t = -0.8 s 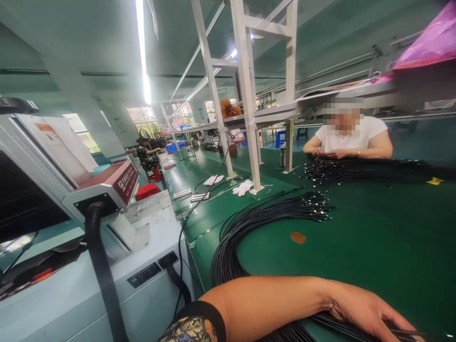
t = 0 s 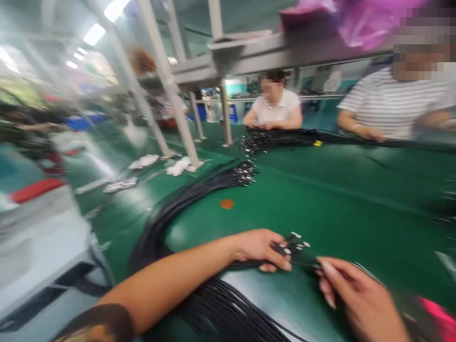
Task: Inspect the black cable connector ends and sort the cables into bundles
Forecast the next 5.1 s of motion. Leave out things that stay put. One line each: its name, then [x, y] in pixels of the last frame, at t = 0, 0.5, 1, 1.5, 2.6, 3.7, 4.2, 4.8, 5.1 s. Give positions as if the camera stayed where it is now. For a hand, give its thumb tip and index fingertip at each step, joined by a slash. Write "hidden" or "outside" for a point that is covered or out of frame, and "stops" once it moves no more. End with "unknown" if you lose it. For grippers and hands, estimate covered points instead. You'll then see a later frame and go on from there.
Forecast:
small bunch of black cables: [260, 255] [269, 252] [272, 254] [274, 255] [273, 261] [269, 255] [265, 252] stops
single black cable: [303, 264] [310, 260] [313, 264] [314, 264] [297, 275] [290, 279] stops
left hand: [297, 279]/[288, 264] [302, 269]/[290, 261] [302, 269]/[291, 267] [302, 271]/[291, 268] [295, 281]/[294, 276] [279, 283]/[282, 266] [278, 278]/[281, 263] [275, 281]/[280, 265] [280, 278]/[281, 264]
right hand: [327, 269]/[320, 265] [332, 258]/[322, 258] [332, 255]/[328, 272] [338, 254]/[320, 258] [303, 282]/[301, 272] [305, 282]/[303, 281] [304, 285]/[304, 277] [304, 286]/[305, 286] [304, 286]/[305, 285]

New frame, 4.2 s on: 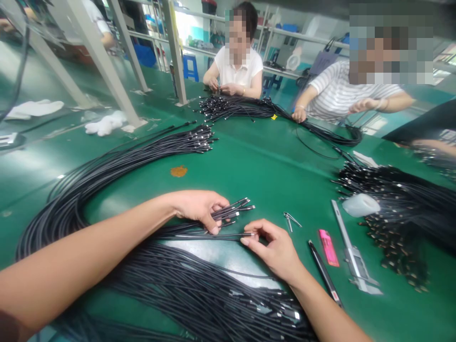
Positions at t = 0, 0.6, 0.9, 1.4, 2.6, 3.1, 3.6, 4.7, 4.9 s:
single black cable: [229, 236] [229, 238] [229, 238] [220, 239] [217, 254] hidden hidden hidden hidden
left hand: [220, 238]/[225, 224] [218, 241]/[225, 227] [222, 238]/[226, 225] [229, 231]/[228, 226] [228, 230]/[227, 220] [236, 221]/[229, 222] [240, 227]/[234, 218] [240, 228]/[234, 220] [242, 224]/[237, 221]
right hand: [243, 238]/[244, 232] [243, 240]/[243, 239] [243, 239]/[244, 239] [235, 257]/[227, 242] [243, 239]/[244, 234] [238, 248]/[232, 253] [249, 224]/[252, 208] [247, 228]/[247, 224] [248, 226]/[253, 238]

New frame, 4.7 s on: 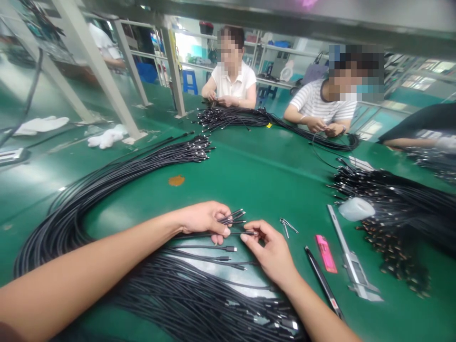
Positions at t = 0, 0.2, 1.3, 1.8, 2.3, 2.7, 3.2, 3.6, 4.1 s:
left hand: [236, 235]/[230, 228] [237, 231]/[233, 229] [237, 239]/[232, 235] [239, 231]/[232, 233] [238, 235]/[229, 233] [239, 231]/[230, 232] [221, 233]/[222, 228] [221, 243]/[220, 233] [223, 235]/[220, 234]
right hand: [243, 235]/[244, 231] [244, 233]/[249, 245] [242, 234]/[240, 239] [243, 236]/[240, 238] [237, 239]/[238, 249] [243, 235]/[249, 234] [238, 240]/[236, 245] [238, 242]/[236, 246] [241, 238]/[239, 239]

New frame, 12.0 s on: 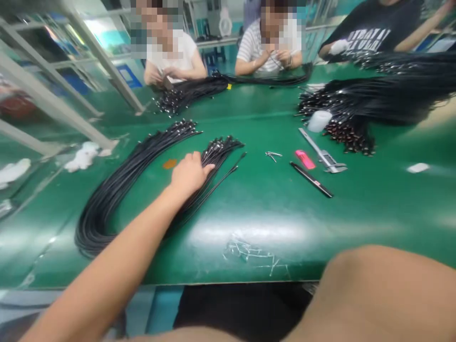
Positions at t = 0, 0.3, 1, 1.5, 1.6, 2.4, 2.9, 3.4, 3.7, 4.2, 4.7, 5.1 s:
large bundle of black cables: [96, 233] [121, 236] [123, 233] stops
small bunch of black cables: hidden hidden hidden [255, 186] [260, 189] [244, 179] [242, 179] [242, 181] [244, 178] stops
single black cable: hidden hidden hidden hidden hidden [259, 186] [259, 187] [260, 186] [259, 197] [260, 193] stops
left hand: [224, 166]/[211, 161] [221, 187]/[209, 176] [221, 167]/[214, 168] [272, 195]/[261, 196] [280, 207]/[269, 206] [260, 182]/[255, 183] [259, 181]/[254, 183] [262, 188]/[253, 184] [260, 179]/[256, 181] [261, 180]/[256, 183] [260, 180]/[255, 183] [258, 177]/[256, 180]

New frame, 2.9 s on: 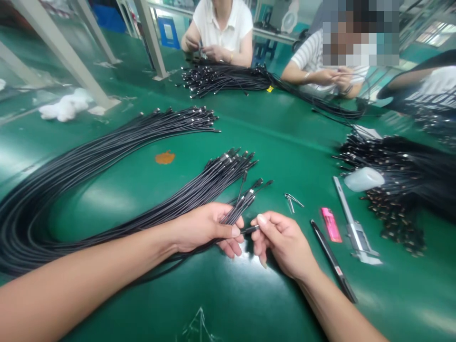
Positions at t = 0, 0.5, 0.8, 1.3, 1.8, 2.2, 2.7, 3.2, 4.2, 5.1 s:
single black cable: [247, 231] [248, 233] [241, 251] [244, 245] [244, 245] [244, 245] [214, 253] [232, 282] stops
single black cable: hidden hidden hidden [256, 229] [259, 228] [257, 225] [223, 250] [257, 290] stops
single black cable: hidden hidden hidden hidden hidden hidden hidden hidden [255, 227] [250, 237]
left hand: [250, 234]/[242, 228] [251, 246]/[240, 227] [252, 232]/[246, 225] [253, 234]/[244, 229] [252, 232]/[243, 228] [251, 226]/[246, 225] [247, 219]/[242, 212] [252, 237]/[244, 228] [251, 227]/[243, 226] [249, 216]/[241, 219]
right hand: [259, 218]/[252, 228] [264, 218]/[254, 216] [267, 217]/[254, 226] [273, 211]/[262, 214] [281, 206]/[268, 209] [278, 208]/[264, 209] [239, 251]/[229, 255] [253, 229]/[249, 224] [252, 228]/[255, 234] [275, 210]/[265, 211]

